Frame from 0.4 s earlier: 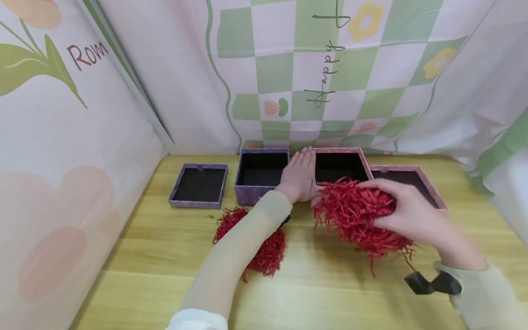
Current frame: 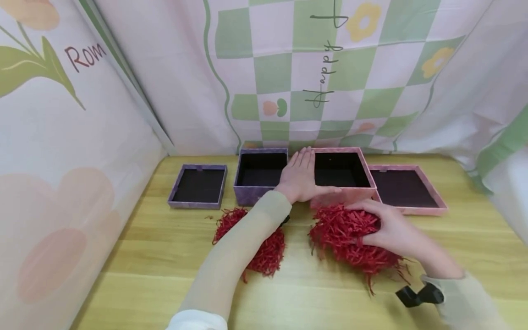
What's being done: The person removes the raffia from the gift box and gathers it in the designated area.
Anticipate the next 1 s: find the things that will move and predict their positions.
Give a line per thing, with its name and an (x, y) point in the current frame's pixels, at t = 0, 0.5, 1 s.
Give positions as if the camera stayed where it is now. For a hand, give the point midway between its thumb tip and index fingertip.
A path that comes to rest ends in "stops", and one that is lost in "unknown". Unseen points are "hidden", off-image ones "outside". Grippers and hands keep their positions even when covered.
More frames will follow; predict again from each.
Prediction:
right hand: (362, 224) (354, 227) (379, 207)

